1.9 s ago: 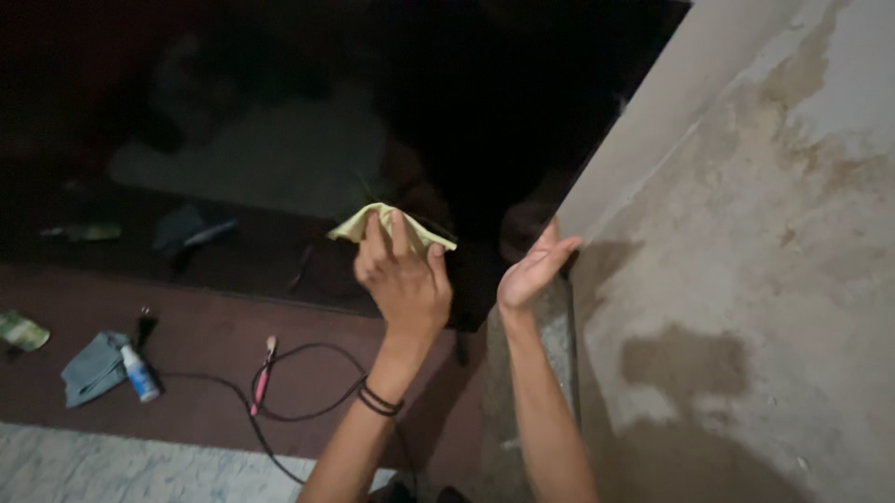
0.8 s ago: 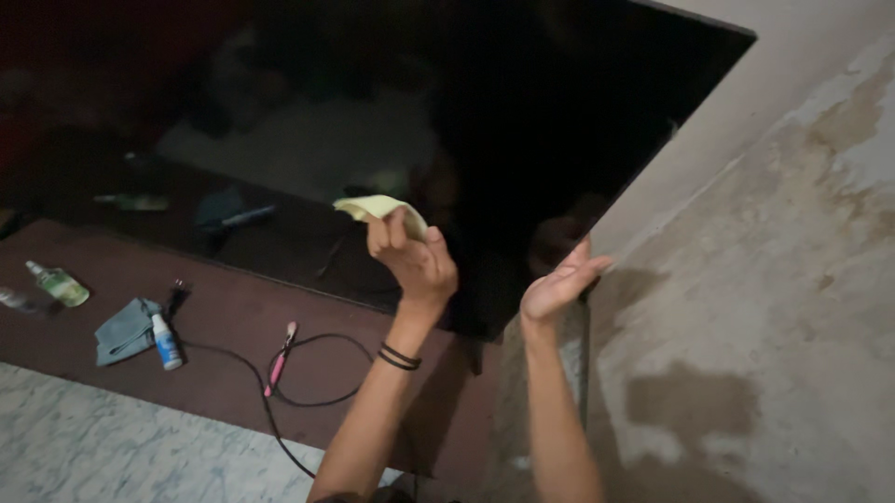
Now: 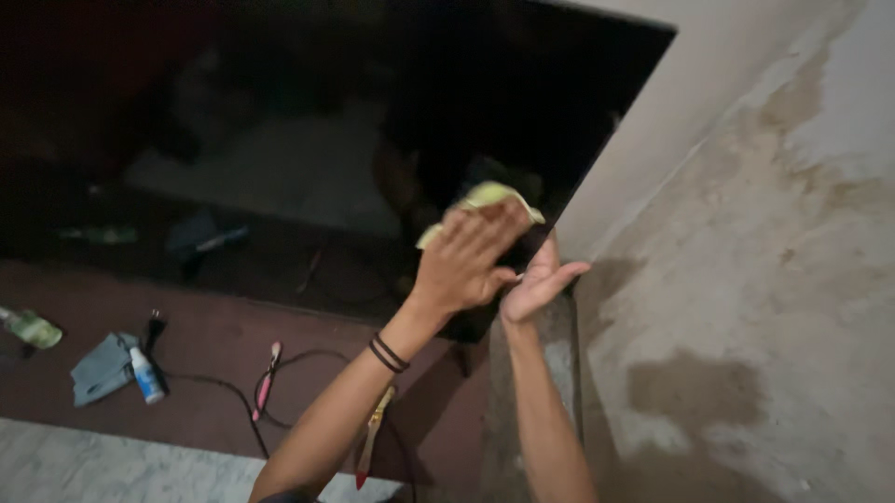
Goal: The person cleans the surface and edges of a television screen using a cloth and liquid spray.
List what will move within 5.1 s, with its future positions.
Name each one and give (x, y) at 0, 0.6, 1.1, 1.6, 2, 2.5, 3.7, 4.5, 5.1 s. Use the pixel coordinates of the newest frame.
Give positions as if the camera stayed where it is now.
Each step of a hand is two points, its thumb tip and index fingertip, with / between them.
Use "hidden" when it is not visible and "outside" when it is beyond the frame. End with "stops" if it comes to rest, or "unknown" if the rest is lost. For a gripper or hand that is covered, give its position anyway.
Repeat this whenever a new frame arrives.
yellow cleaning cloth: (484, 207) (536, 71) (537, 21) (555, 32) (444, 22) (413, 61) (450, 142) (442, 245) (424, 288)
left hand: (525, 270)/(526, 208) (579, 157)/(567, 80) (589, 122)/(577, 10) (603, 138)/(594, 37) (524, 126)/(486, 22) (489, 146)/(444, 55) (512, 214)/(474, 151) (480, 279)/(471, 236) (454, 311)/(441, 281)
right hand: (588, 268)/(541, 201) (579, 260)/(545, 203) (580, 246)/(552, 200) (595, 204)/(550, 161) (610, 216)/(557, 158) (613, 225)/(565, 163) (627, 234)/(579, 163) (620, 229)/(576, 151) (616, 227)/(564, 150)

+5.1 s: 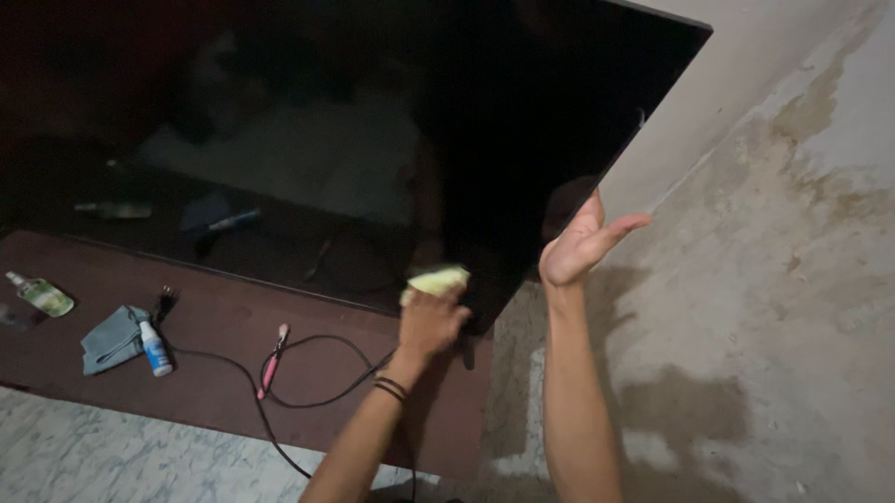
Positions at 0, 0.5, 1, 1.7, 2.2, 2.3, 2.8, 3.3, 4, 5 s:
yellow cleaning cloth: (436, 284) (461, 281) (457, 263) (438, 317) (450, 315) (446, 314) (400, 299) (363, 274) (292, 203) (394, 219)
left hand: (465, 308)/(453, 278) (490, 311)/(487, 274) (490, 306)/(476, 264) (482, 319)/(442, 310) (495, 318)/(458, 307) (489, 312)/(451, 300) (446, 295)/(406, 279) (416, 286)/(373, 261) (344, 236)/(301, 195) (441, 274)/(420, 215)
right hand: (645, 223)/(593, 146) (641, 224)/(602, 149) (641, 221)/(590, 142) (632, 221)/(588, 147) (640, 219)/(585, 147) (640, 219)/(586, 146) (633, 214)/(584, 144) (642, 216)/(620, 140) (632, 224)/(601, 137) (618, 229)/(596, 135)

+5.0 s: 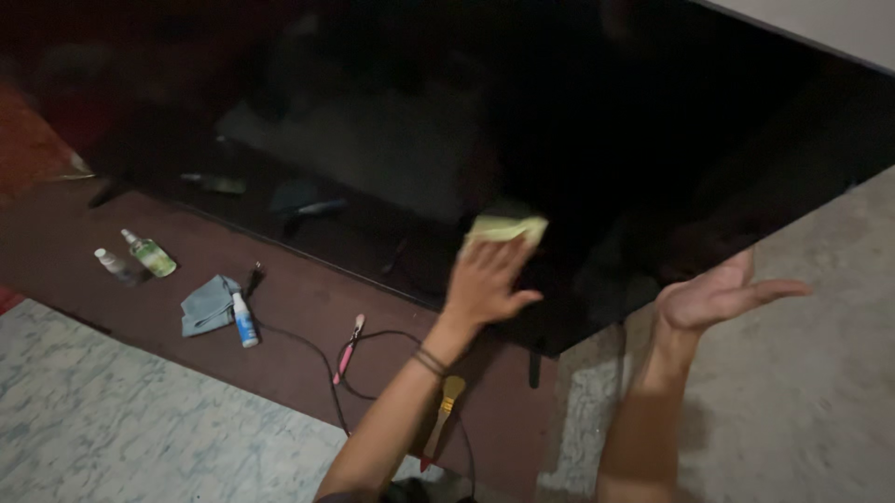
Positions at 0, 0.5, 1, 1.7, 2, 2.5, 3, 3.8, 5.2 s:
yellow cleaning cloth: (503, 233) (406, 124) (288, 42) outside (410, 71) (586, 156) (673, 136) (439, 49) outside
left hand: (543, 296)/(532, 233) (477, 197)/(434, 143) (381, 107)/(316, 45) (466, 60)/outside (480, 154)/(433, 60) (610, 247)/(616, 150) (692, 254)/(702, 141) (513, 138)/(462, 41) (492, 59)/outside
right hand: (796, 295)/(768, 186) (800, 295)/(779, 182) (774, 289)/(776, 192) (798, 293)/(770, 183) (786, 290)/(758, 188) (778, 283)/(740, 200) (778, 286)/(736, 195) (776, 280)/(738, 194) (647, 53)/outside

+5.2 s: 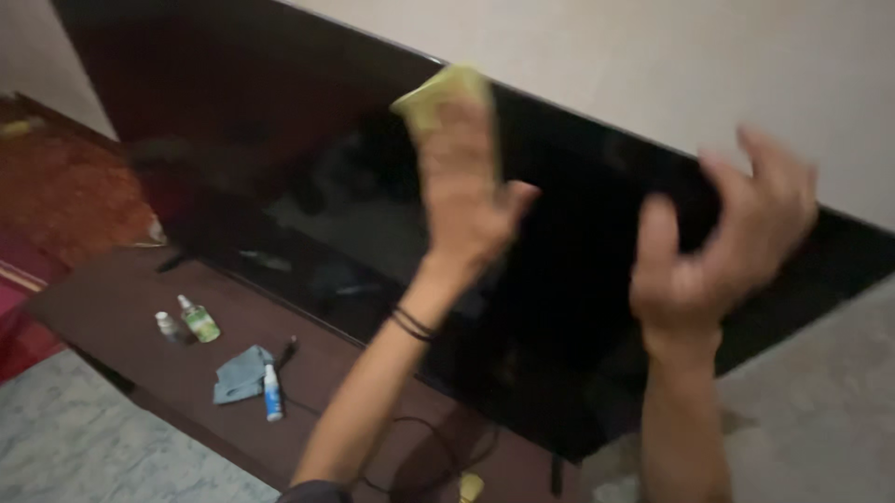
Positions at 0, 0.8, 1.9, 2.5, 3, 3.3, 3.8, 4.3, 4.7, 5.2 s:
yellow cleaning cloth: (447, 105) (483, 172) (395, 86) (405, 88) (332, 32) (348, 130) (401, 124) (293, 37) (253, 115) (363, 204)
left hand: (533, 191)/(475, 109) (533, 262)/(504, 176) (477, 193)/(429, 113) (478, 199)/(436, 110) (433, 134)/(374, 52) (419, 203)/(372, 134) (475, 222)/(430, 132) (382, 104)/(322, 41) (320, 148)/(262, 106) (426, 249)/(385, 197)
right hand: (659, 204)/(703, 164) (642, 134)/(675, 192) (661, 132)/(675, 193) (655, 135)/(680, 204) (661, 138)/(680, 202) (672, 140)/(683, 204) (656, 144)/(677, 207) (666, 137)/(675, 202) (667, 140)/(677, 202) (661, 150)/(675, 205)

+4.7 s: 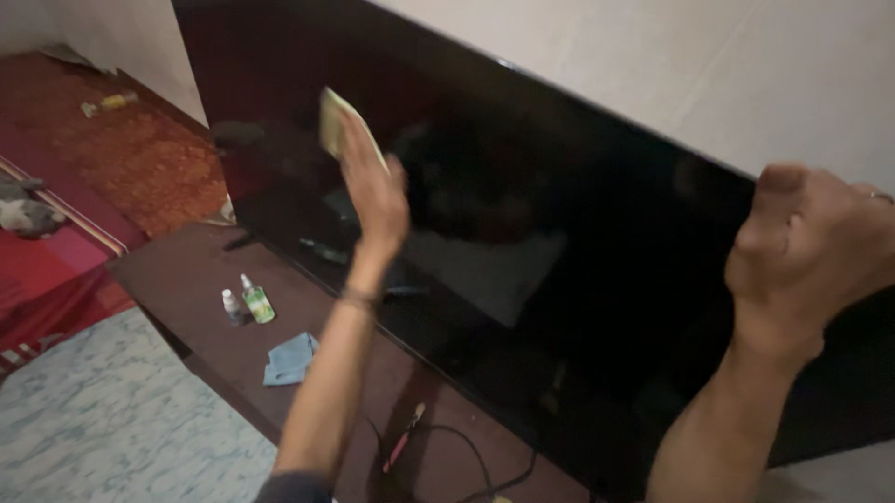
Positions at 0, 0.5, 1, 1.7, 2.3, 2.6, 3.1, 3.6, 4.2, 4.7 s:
yellow cleaning cloth: (340, 123) (431, 215) (421, 68) (370, 65) (315, 27) (483, 166) (526, 133) (406, 56) (355, 36) (433, 127)
left hand: (396, 158)/(349, 115) (487, 265)/(452, 210) (497, 145)/(449, 85) (440, 126)/(400, 73) (387, 53)/(333, 10) (542, 245)/(509, 164) (592, 248)/(561, 154) (485, 135)/(440, 75) (447, 88)/(387, 33) (494, 179)/(443, 116)
right hand: (773, 183)/(771, 246) (765, 192)/(768, 250) (770, 190)/(767, 233) (788, 185)/(771, 234) (788, 193)/(766, 242) (793, 189)/(769, 236) (784, 190)/(769, 236) (769, 192)/(770, 231) (782, 208)/(782, 218) (785, 204)/(778, 233)

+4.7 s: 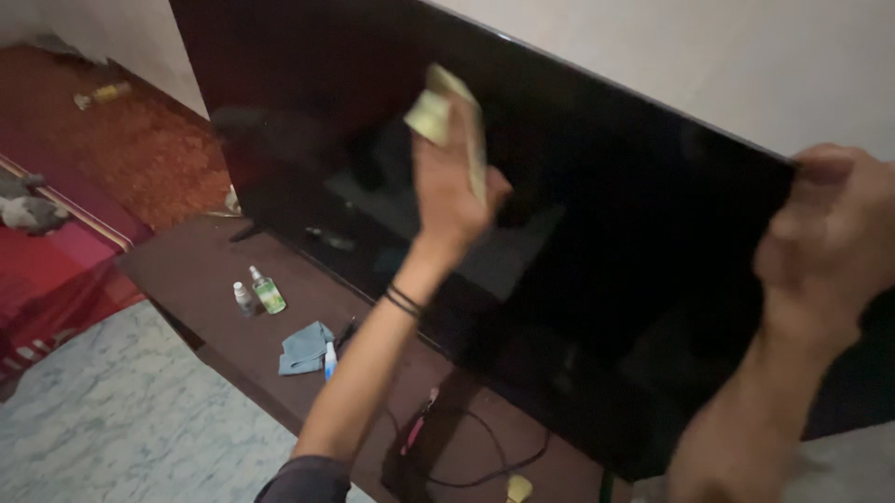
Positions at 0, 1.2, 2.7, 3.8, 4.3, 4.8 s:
yellow cleaning cloth: (445, 112) (408, 116) outside outside outside (294, 105)
left hand: (506, 165)/(454, 101) (461, 198)/(441, 127) (316, 0)/outside outside (267, 30)/outside (337, 155)/(306, 103)
right hand: (800, 187)/(789, 217) (543, 76)/(582, 110) (518, 18)/(564, 77) (399, 8)/(474, 72) (410, 3)/(477, 71) (419, 3)/(481, 70)

